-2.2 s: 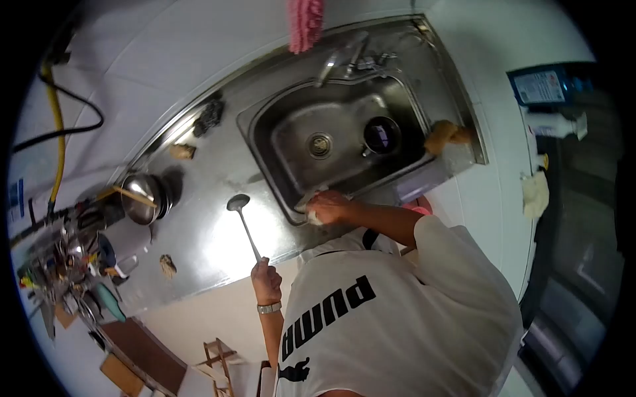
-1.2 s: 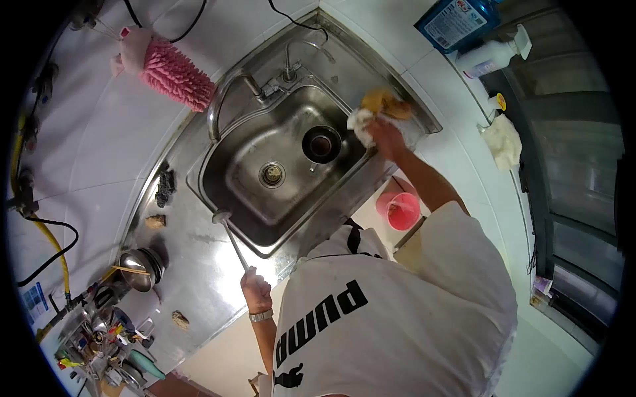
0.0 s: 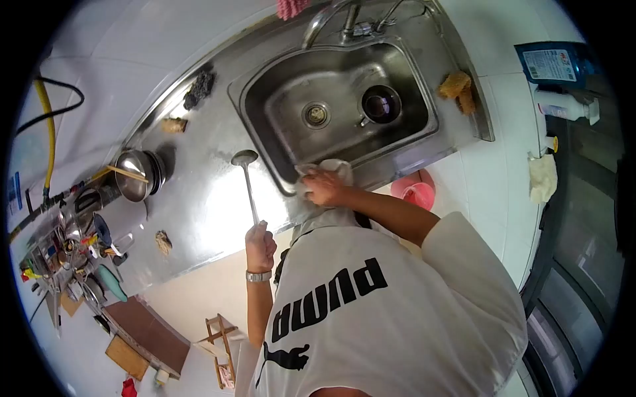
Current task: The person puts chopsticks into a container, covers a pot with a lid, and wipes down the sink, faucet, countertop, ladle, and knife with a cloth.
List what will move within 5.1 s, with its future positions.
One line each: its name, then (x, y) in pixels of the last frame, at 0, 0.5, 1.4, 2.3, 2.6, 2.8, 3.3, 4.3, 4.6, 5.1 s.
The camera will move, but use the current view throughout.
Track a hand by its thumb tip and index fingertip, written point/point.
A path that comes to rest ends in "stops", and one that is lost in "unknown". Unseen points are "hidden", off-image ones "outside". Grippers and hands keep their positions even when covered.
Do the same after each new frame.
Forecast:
steel ladle: (249, 189) (239, 183) (326, 163) (306, 155) (306, 147) (309, 144) (301, 150) (303, 144) (306, 141) (316, 135)
white cloth: (323, 177) (336, 188) (436, 120) (407, 55) (385, 40) (390, 40) (369, 47) (389, 42) (393, 40) (385, 42)
left hand: (264, 223)/(264, 229) (249, 215)/(246, 225) (340, 196)/(343, 204) (327, 187)/(328, 195) (327, 181)/(330, 186) (328, 176)/(329, 185) (321, 181)/(322, 191) (322, 175)/(323, 186) (324, 173)/(324, 184) (333, 167)/(332, 177)
right hand: (308, 194)/(304, 184) (335, 204)/(325, 196) (439, 127)/(444, 117) (409, 56)/(415, 44) (392, 35)/(391, 30) (394, 41)/(397, 32) (369, 56)/(370, 42) (400, 40)/(394, 32) (401, 44)/(392, 33) (395, 49)/(385, 36)

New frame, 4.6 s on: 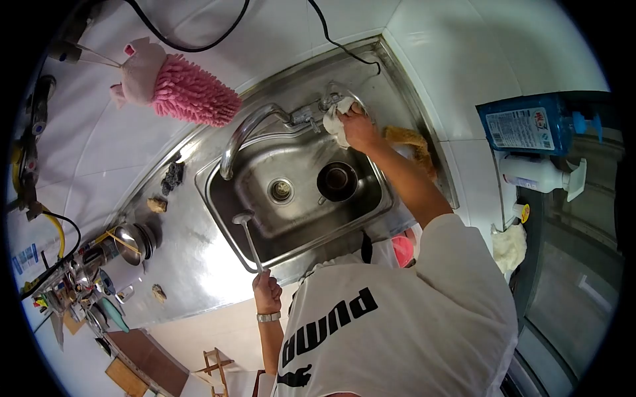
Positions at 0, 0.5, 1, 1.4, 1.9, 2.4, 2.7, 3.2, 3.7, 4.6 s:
white cloth: (339, 119) (328, 126) (313, 126) (317, 128) (310, 131) (310, 129) (310, 132) (309, 128) (309, 127) (346, 117)
right hand: (348, 123)/(338, 111) (338, 132)/(328, 119) (326, 129)/(318, 118) (334, 133)/(320, 119) (317, 138)/(314, 119) (321, 134)/(319, 119) (322, 126)/(327, 109) (323, 134)/(320, 113) (317, 129)/(317, 113) (359, 114)/(362, 113)

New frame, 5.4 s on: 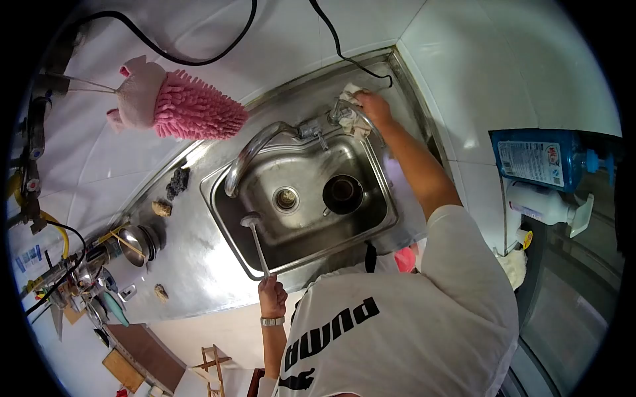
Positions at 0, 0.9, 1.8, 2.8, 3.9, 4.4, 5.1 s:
steel ladle: (258, 246) (262, 248) (281, 231) (269, 231) (261, 259) (241, 287) (228, 276)
white cloth: (352, 109) (347, 109) (333, 97) (312, 111) (341, 165) (275, 153) (259, 148)
left hand: (274, 274)/(272, 283) (278, 274)/(275, 283) (295, 259)/(292, 269) (284, 257)/(282, 269) (278, 281)/(276, 290) (260, 305)/(260, 312) (244, 295)/(244, 304)
right hand: (359, 105)/(353, 94) (351, 98)/(342, 93) (339, 94)/(327, 92) (317, 108)/(307, 105) (346, 167)/(353, 160) (278, 157)/(285, 148) (253, 149)/(270, 134)

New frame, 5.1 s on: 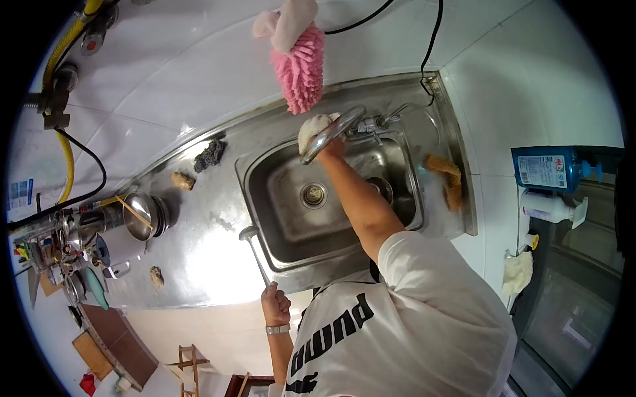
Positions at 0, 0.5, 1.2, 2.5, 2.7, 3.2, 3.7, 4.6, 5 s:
steel ladle: (258, 259) (259, 267) (254, 293) (205, 337) (196, 332) (186, 326) (177, 332) (151, 348) (121, 329)
white cloth: (315, 133) (314, 132) (235, 194) (196, 245) (177, 215) (176, 201) (198, 278) (158, 303) (127, 283)
left hand: (274, 282)/(273, 292) (276, 291)/(274, 300) (274, 310)/(279, 320) (221, 350)/(223, 356) (212, 345)/(214, 351) (200, 339)/(204, 345) (191, 344)/(195, 350) (160, 358)/(165, 362) (130, 339)/(134, 344)
right hand: (311, 132)/(327, 123) (309, 141)/(323, 129) (245, 201)/(234, 188) (204, 252)/(195, 238) (178, 217)/(173, 203) (177, 205)/(174, 190) (209, 287)/(194, 274) (161, 308)/(153, 295) (128, 286)/(125, 275)

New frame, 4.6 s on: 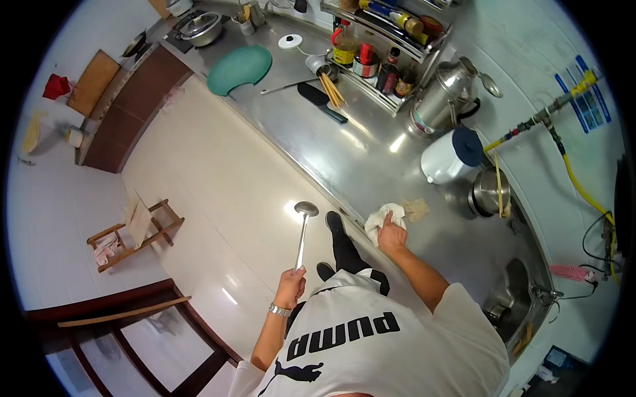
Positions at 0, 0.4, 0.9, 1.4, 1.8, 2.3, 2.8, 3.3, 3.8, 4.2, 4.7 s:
steel ladle: (302, 238) (286, 157) (285, 116) (241, 90) (231, 75) (236, 55) (238, 47) (235, 31) (257, 29) (255, 24) (237, 30)
white cloth: (384, 221) (364, 153) (312, 113) (247, 77) (256, 72) (244, 40) (265, 33) (260, 18) (261, 26) (255, 25) (239, 45)
left hand: (303, 266)/(301, 277) (289, 188)/(285, 201) (281, 138)/(278, 151) (232, 105)/(227, 119) (218, 93)/(210, 105) (223, 69)/(218, 78) (221, 61)/(218, 60) (221, 42)/(221, 49) (243, 40)/(241, 49) (238, 41)/(237, 52) (234, 16)/(236, 22)
right hand: (379, 229)/(392, 212) (363, 157)/(373, 147) (315, 115)/(315, 111) (249, 77)/(250, 74) (254, 72)/(259, 70) (248, 41)/(256, 34) (266, 29)/(267, 30) (257, 19)/(264, 21) (268, 22)/(267, 22) (254, 24)/(254, 25) (238, 44)/(245, 47)

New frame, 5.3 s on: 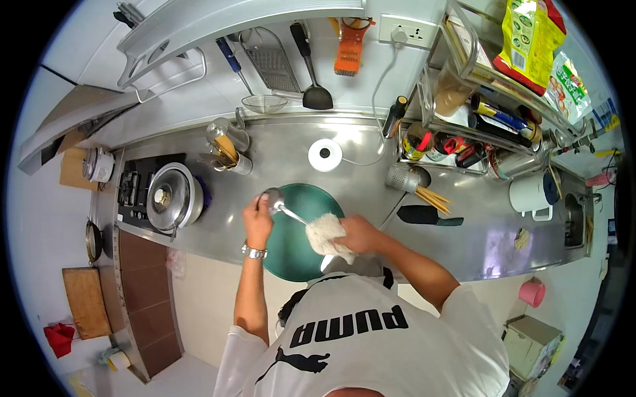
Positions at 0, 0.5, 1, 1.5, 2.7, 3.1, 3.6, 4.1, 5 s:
steel ladle: (296, 217) (297, 221) (295, 219) (307, 225) (264, 158) (254, 104) (251, 96) (249, 87) (242, 83)
white cloth: (327, 236) (323, 233) (377, 210) (326, 235) (366, 204) (375, 230) (383, 227) (406, 246) (417, 244)
left hand: (266, 194)/(271, 198) (266, 201)/(272, 211) (262, 209)/(270, 213) (314, 232)/(317, 231) (250, 138)/(265, 151) (240, 73)/(249, 94) (248, 69)/(256, 92) (256, 71)/(256, 79) (329, 253)/(323, 253)
right hand: (332, 241)/(338, 234) (327, 240)/(333, 233) (376, 228)/(371, 216) (331, 242)/(327, 230) (363, 217)/(367, 202) (374, 236)/(378, 225) (380, 236)/(382, 224) (404, 260)/(415, 249) (417, 251)/(425, 238)

